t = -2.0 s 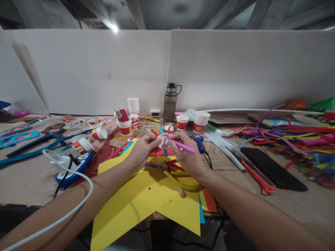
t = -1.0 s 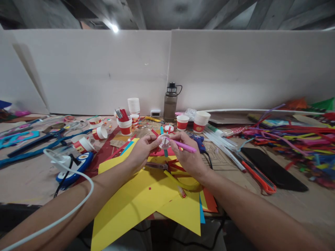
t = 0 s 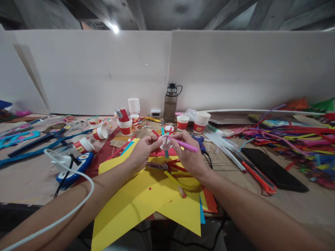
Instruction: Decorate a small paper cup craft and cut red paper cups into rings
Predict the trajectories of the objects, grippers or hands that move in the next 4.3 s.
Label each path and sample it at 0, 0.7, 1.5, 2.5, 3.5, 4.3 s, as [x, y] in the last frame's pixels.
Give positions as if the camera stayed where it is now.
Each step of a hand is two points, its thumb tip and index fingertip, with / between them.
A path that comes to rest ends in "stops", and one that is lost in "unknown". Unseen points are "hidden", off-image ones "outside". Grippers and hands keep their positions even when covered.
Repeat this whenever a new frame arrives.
pink marker pen: [184, 144] [184, 139] [187, 138] [182, 145] stops
right hand: [171, 139]/[172, 140] [173, 137]/[173, 131] [172, 138]/[173, 131] [169, 142]/[171, 140] stops

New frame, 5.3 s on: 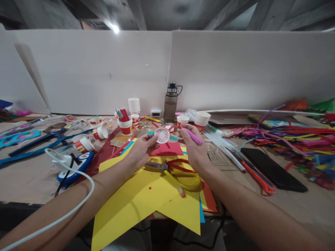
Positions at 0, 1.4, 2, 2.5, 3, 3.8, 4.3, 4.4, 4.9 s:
pink marker pen: [193, 136] [182, 146] stops
left hand: [158, 135]/[156, 136] [162, 138]/[162, 141] stops
right hand: [182, 130]/[180, 127] [169, 142]/[170, 139] stops

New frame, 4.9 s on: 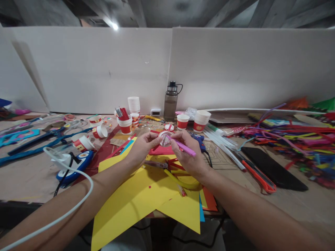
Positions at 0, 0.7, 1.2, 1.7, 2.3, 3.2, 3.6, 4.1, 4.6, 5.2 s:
pink marker pen: [183, 146] [184, 146] [192, 142] [191, 135] [183, 138] [182, 145] [182, 145] [182, 145] [193, 138] [186, 138]
left hand: [163, 137]/[162, 139] [163, 138]/[164, 139] [158, 133]/[157, 137] [158, 133]/[158, 136] [160, 135]/[160, 137] [160, 133]/[158, 136] [160, 134]/[159, 136] [160, 134]/[159, 136] [159, 134]/[159, 137] [157, 132]/[161, 135]
right hand: [170, 141]/[171, 140] [172, 139]/[172, 139] [180, 133]/[178, 131] [181, 130]/[179, 128] [173, 135]/[174, 132] [170, 140]/[169, 138] [170, 140]/[169, 138] [170, 140]/[170, 138] [181, 131]/[179, 126] [173, 136]/[174, 133]

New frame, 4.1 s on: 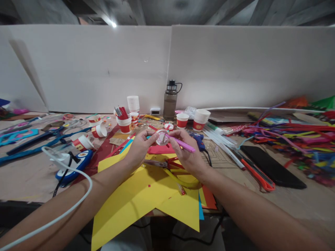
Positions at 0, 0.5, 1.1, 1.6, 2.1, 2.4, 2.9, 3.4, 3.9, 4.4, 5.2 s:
round white paper cup craft with teal and red strips: [162, 137] [160, 138] [166, 138] [167, 133] [164, 144] [165, 151] [172, 132] [162, 131] [162, 134] stops
pink marker pen: [182, 144] [192, 136] [185, 137] [187, 138] [187, 131] [177, 140] [192, 135] [195, 134] [179, 144] stops
left hand: [159, 133]/[158, 135] [158, 133]/[158, 136] [157, 131]/[161, 134] [162, 137]/[163, 136] [161, 139]/[162, 139] [163, 145]/[164, 137] [162, 135]/[165, 137] [158, 132]/[155, 134] [159, 133]/[157, 135] [161, 136]/[158, 136] [161, 136]/[159, 137]
right hand: [169, 139]/[169, 137] [181, 129]/[178, 125] [172, 134]/[173, 132] [172, 135]/[176, 131] [177, 129]/[177, 125] [166, 143]/[165, 138] [176, 131]/[178, 127] [188, 124]/[182, 127] [168, 141]/[169, 136] [169, 140]/[169, 138] [169, 139]/[169, 138]

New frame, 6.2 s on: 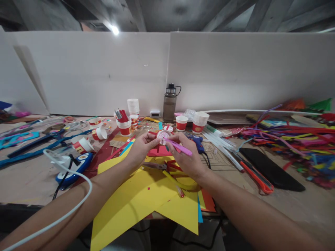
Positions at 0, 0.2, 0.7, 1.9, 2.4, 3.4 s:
round white paper cup craft with teal and red strips: [163, 137] [163, 137] [163, 137] [156, 132] [155, 131] [165, 138]
pink marker pen: [179, 146] [181, 145] [180, 147] [197, 132] hidden hidden
left hand: [161, 139]/[158, 139] [160, 138]/[158, 138] [160, 138]/[158, 138] [152, 132]/[150, 134] [151, 131]/[150, 132] [160, 138]/[158, 139]
right hand: [168, 142]/[168, 142] [169, 140]/[170, 141] [168, 142]/[169, 142] [186, 127]/[184, 125] [182, 145]/[175, 143] [170, 139]/[169, 143]

